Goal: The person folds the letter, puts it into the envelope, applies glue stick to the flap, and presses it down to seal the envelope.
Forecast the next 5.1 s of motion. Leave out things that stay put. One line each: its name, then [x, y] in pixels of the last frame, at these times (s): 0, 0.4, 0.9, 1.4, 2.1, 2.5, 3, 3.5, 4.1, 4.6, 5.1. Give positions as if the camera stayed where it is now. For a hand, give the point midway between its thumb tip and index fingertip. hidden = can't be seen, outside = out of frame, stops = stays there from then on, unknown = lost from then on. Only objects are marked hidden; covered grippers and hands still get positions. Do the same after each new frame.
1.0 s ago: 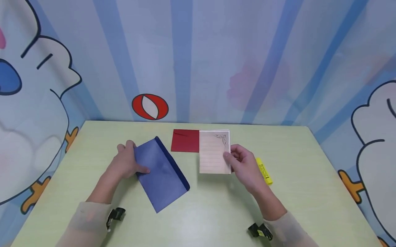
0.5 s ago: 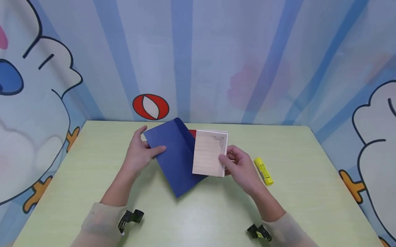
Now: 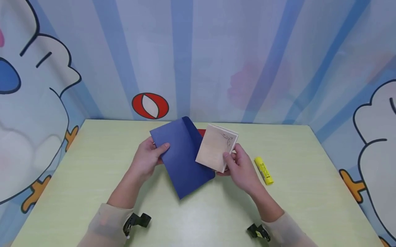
folded cream letter: [217, 148] [218, 147] [211, 158] [210, 157] [212, 163] [209, 154] [210, 151] hidden hidden hidden hidden
blue envelope: [183, 157] [183, 158] [188, 161] [192, 161] [196, 165] [195, 164] [197, 165] [200, 169] [199, 149] [203, 176] [202, 191]
left hand: [171, 140] [173, 140] [176, 140] [180, 140] [177, 140] [176, 140] [179, 141] [182, 141] [174, 142] [176, 158] [169, 177]
right hand: [221, 146] [222, 146] [217, 157] [216, 156] [211, 162] [208, 161] [208, 157] [207, 159] [229, 145] [227, 157] [222, 168]

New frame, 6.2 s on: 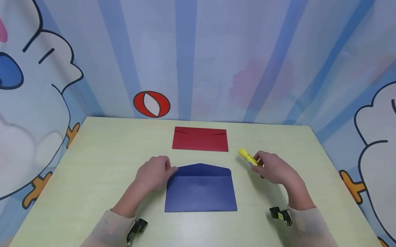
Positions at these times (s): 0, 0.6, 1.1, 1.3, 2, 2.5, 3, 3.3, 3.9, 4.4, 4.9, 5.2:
yellow glue stick: [251, 160] [210, 162] [205, 167] [204, 167] [191, 159] [184, 151] [188, 152] [192, 153] [201, 158] stops
yellow glue stick cap: [243, 152] [209, 148] [217, 163] [217, 163] [235, 155] [246, 163] [255, 173] stops
left hand: [175, 169] [208, 156] [210, 166] [209, 169] [196, 158] [188, 147] [190, 148] [194, 150] [200, 156] stops
right hand: [247, 163] [209, 164] [211, 160] [211, 161] [231, 155] [240, 162] [250, 171] [236, 162] [208, 167] stops

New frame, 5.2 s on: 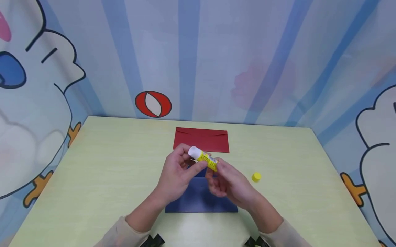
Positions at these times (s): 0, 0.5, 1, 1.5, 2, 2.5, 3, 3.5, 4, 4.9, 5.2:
yellow glue stick: [204, 158] [204, 159] [203, 157] [203, 157] [204, 159] [216, 166] [198, 174] [203, 175] [211, 174] [207, 175] [194, 177]
left hand: [202, 157] [202, 156] [201, 155] [201, 154] [203, 157] [188, 171] [184, 182] stops
right hand: [211, 165] [211, 164] [210, 164] [209, 163] [211, 158] [213, 161] [196, 175] [199, 175] [205, 174] [203, 176] [192, 177]

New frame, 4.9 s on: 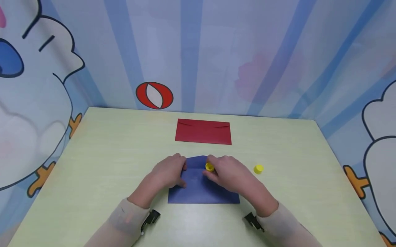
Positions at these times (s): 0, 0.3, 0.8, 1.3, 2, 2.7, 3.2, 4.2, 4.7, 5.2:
yellow glue stick: [209, 168] [196, 169] [205, 168] [212, 168] [211, 167] [216, 143] [203, 143] stops
left hand: [186, 175] [185, 174] [186, 175] [186, 175] [186, 175] [206, 152] [206, 139] stops
right hand: [205, 168] [194, 170] [202, 169] [207, 167] [206, 167] [220, 142] [211, 147] stops

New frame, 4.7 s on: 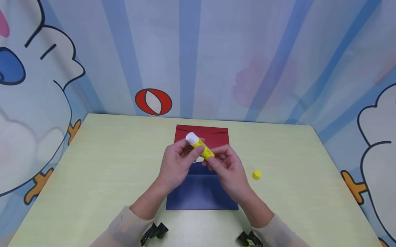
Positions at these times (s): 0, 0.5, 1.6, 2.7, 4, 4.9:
yellow glue stick: [200, 146] [201, 147] [190, 145] [201, 156] [209, 160] [262, 169]
yellow glue stick cap: [257, 175] [257, 175] [254, 172] [219, 155] [222, 154] [259, 155]
left hand: [202, 143] [203, 144] [196, 143] [204, 158] [213, 160] [190, 179]
right hand: [208, 152] [208, 154] [248, 167] [217, 156] [214, 155] [249, 154]

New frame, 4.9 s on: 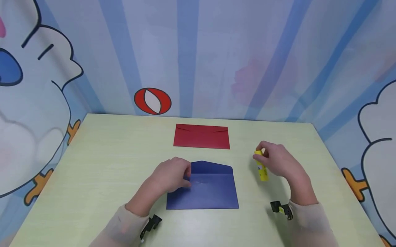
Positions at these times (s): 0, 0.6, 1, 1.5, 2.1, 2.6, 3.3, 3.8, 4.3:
yellow glue stick: [262, 167] [268, 174] stops
yellow glue stick cap: [259, 154] [262, 161] stops
left hand: [190, 178] [187, 182] [186, 184] [181, 169] [181, 165] [186, 167] [188, 172] [199, 186] [202, 191]
right hand: [249, 153] [254, 160] [253, 157] [230, 160] [220, 163] [215, 168] [215, 173] [206, 176] [217, 178]

